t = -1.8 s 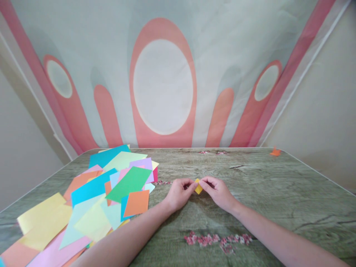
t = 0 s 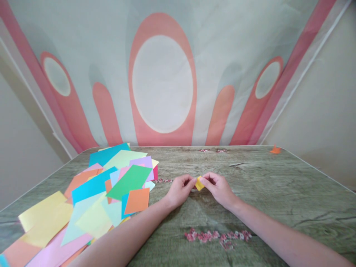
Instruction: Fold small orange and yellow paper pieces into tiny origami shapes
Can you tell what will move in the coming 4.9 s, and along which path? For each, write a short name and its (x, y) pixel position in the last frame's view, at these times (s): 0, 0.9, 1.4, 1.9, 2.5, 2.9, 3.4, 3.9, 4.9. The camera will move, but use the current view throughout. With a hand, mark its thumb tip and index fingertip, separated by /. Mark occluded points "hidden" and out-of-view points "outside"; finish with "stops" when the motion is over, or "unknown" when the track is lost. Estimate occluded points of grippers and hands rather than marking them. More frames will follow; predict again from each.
left hand: (198, 180)/(197, 188) (196, 179)/(196, 185) (196, 181)/(195, 186) (198, 183)/(197, 188) (201, 190)/(198, 177) (198, 189)/(202, 177) (201, 193)/(202, 188) (199, 192)/(201, 190) (193, 197)/(199, 195)
right hand: (202, 179)/(202, 183) (200, 183)/(204, 191) (202, 181)/(203, 186) (202, 180)/(203, 185) (203, 178)/(203, 183) (204, 177)/(203, 177) (203, 180)/(202, 183) (207, 187)/(203, 187) (204, 186)/(203, 187)

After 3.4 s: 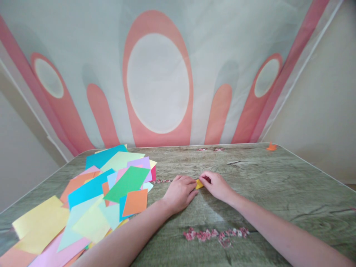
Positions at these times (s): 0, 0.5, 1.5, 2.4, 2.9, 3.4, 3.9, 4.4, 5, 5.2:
left hand: (199, 192)/(200, 187) (197, 191)/(199, 189) (191, 197)/(198, 194) (191, 200)/(200, 194) (192, 202)/(201, 194) (192, 202)/(202, 195) (196, 200)/(201, 192) stops
right hand: (201, 179)/(200, 182) (205, 186)/(201, 187) (202, 185)/(201, 187) stops

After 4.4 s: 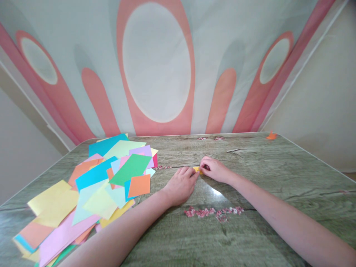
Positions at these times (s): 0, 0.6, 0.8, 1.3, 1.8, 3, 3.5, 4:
right hand: (202, 169)/(203, 170) (202, 169)/(203, 171) (202, 169)/(202, 171) (202, 169)/(203, 170) (201, 169)/(201, 168) (207, 178)/(198, 174) stops

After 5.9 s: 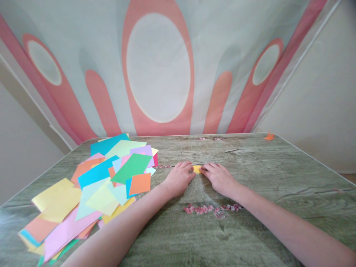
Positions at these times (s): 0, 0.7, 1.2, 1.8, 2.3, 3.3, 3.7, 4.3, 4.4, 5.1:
small folded yellow paper: (196, 169) (197, 170) (199, 172) stops
left hand: (191, 178)/(197, 176) (193, 182)/(199, 178) (194, 177)/(200, 174) (197, 176)/(198, 176) (197, 175)/(198, 177) (199, 172)/(200, 173) stops
right hand: (208, 175)/(201, 172) (210, 175)/(201, 171) (206, 176)/(201, 172) (203, 173)/(199, 171) (203, 174)/(201, 176) (209, 177)/(200, 178) (213, 179)/(201, 178) (215, 180)/(201, 177) (216, 180)/(201, 176) (217, 183)/(200, 178)

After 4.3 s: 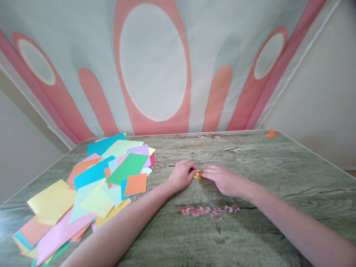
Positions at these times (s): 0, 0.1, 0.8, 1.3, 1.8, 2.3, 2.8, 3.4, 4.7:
left hand: (196, 171)/(196, 172) (196, 171)/(195, 172) (195, 171)/(195, 173) (195, 172)/(195, 173) (195, 171)/(195, 172) (195, 171)/(195, 170) (193, 171)/(192, 164) (194, 180)/(200, 175) (193, 179)/(199, 175)

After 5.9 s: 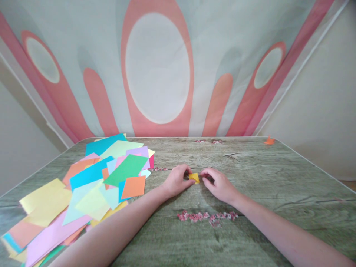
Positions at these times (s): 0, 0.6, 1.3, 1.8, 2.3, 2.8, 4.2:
left hand: (194, 182)/(191, 175) (198, 181)/(195, 176) (198, 178)/(196, 179) (193, 179)/(196, 180) (195, 183)/(195, 184) (195, 182)/(194, 184) (194, 179)/(194, 181)
right hand: (206, 179)/(201, 177) (202, 180)/(204, 183) stops

